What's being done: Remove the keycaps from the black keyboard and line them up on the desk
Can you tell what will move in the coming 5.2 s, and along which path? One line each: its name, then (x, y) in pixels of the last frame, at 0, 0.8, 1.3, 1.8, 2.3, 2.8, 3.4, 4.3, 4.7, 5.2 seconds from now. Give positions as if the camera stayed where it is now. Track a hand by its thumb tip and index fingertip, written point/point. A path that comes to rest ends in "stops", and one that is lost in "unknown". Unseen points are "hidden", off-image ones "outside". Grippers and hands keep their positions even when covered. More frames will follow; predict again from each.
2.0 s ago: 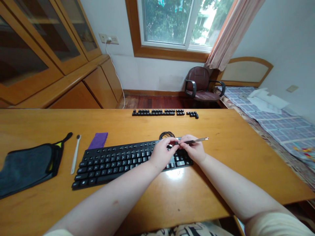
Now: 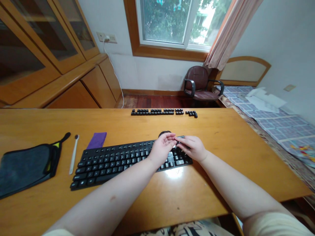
wire keycap puller with black handle: (184, 144) (191, 126) (189, 120) (190, 115) (193, 116) (206, 110) (193, 116) (192, 115) (191, 117) (191, 118)
black keycap: (177, 142) hidden hidden hidden (188, 115) stops
left hand: (176, 142)/(174, 136) (176, 140)/(175, 137) (177, 140)/(176, 138) (177, 141)/(176, 138) (177, 142)/(177, 139) stops
right hand: (179, 147)/(173, 139) (191, 126)/(190, 124) (188, 120)/(187, 118) (188, 116)/(188, 116) (191, 116)/(190, 115) (202, 111)/(198, 111) (190, 117)/(190, 116) stops

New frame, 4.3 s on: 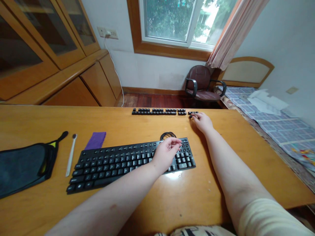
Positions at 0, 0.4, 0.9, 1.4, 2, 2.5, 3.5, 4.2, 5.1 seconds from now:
wire keycap puller with black handle: (195, 116) (194, 118) (194, 119) (193, 119) (206, 114) (203, 116) (192, 116) (193, 116) (190, 117)
right hand: (193, 117)/(191, 115) (191, 118)/(191, 118) (192, 119)/(191, 118) (191, 119)/(191, 119) (203, 116)/(204, 116) (198, 118)/(201, 119) (189, 119)/(190, 113) (189, 118)/(192, 113) (186, 118)/(189, 112)

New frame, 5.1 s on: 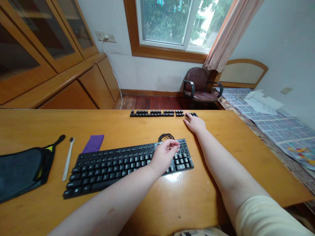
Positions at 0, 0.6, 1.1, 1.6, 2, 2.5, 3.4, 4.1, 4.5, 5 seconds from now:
wire keycap puller with black handle: (188, 118) (197, 117) (185, 138) (180, 141) (176, 143) (173, 145) (175, 146) (181, 138) (179, 145) (176, 155)
black keycap: hidden hidden hidden hidden hidden hidden hidden (171, 149) (166, 154) (163, 156)
left hand: (177, 147)/(179, 145) (177, 147)/(179, 146) (164, 153)/(166, 146) (170, 170)/(174, 160) (169, 171)/(173, 158) (170, 172)/(174, 160) (169, 172)/(173, 159) (170, 173)/(174, 158) (167, 161)/(167, 152) (165, 159)/(167, 155)
right hand: (184, 120)/(187, 114) (194, 116)/(194, 116) (182, 134)/(182, 136) (175, 143)/(176, 146) (171, 144)/(174, 148) (169, 150)/(171, 152) (169, 149)/(169, 150) (175, 140)/(173, 145) (173, 149)/(169, 151) (171, 157)/(166, 157)

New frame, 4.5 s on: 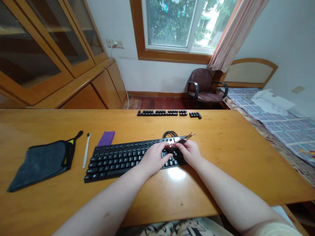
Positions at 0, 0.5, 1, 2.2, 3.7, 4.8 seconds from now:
wire keycap puller with black handle: (182, 141) (179, 149) (180, 147) (180, 153) (191, 121) (189, 118)
black keycap: (170, 148) (167, 150) (167, 148) (170, 151) (188, 123) (187, 119)
left hand: (171, 155)/(171, 147) (169, 153)/(171, 150) (168, 150)/(170, 145) stops
right hand: (176, 144)/(173, 146) (174, 151)/(170, 151) (174, 150)/(170, 149) (174, 155)/(169, 153) (189, 123)/(190, 121) (187, 119)/(188, 118)

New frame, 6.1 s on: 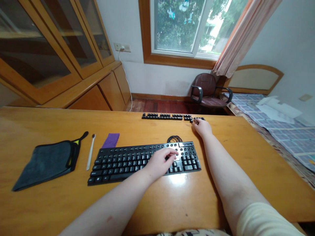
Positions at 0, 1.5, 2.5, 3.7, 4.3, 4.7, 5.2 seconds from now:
wire keycap puller with black handle: (195, 122) (195, 122) (196, 122) (176, 142) (175, 146) stops
left hand: (174, 156)/(178, 155) (175, 156)/(178, 154) (170, 153)/(172, 148) stops
right hand: (194, 122)/(194, 121) (193, 123)/(193, 122) (198, 117)/(190, 123) (174, 142)/(173, 149) (170, 150)/(170, 151) stops

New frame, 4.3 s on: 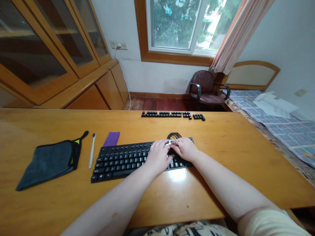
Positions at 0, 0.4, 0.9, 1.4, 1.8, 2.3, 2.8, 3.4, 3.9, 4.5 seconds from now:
wire keycap puller with black handle: (175, 142) (175, 142) (175, 143) (177, 141) (177, 143) (182, 140) (183, 140) (181, 141) (181, 143) (182, 149)
left hand: (173, 155)/(173, 147) (173, 156)/(173, 145) (173, 156)/(173, 145) (173, 156)/(173, 145) (172, 156)/(173, 146) (173, 155)/(173, 144) (172, 149)/(172, 144) (172, 150)/(173, 145) (170, 148)/(172, 143) (167, 144)/(168, 142)
right hand: (171, 146)/(171, 147) (172, 146)/(171, 148) (171, 147)/(171, 148) (171, 143)/(173, 147) (171, 146)/(172, 148) (177, 140)/(176, 146) (176, 141)/(173, 143) (173, 144)/(172, 146) (174, 146)/(171, 146) (177, 151)/(173, 152)

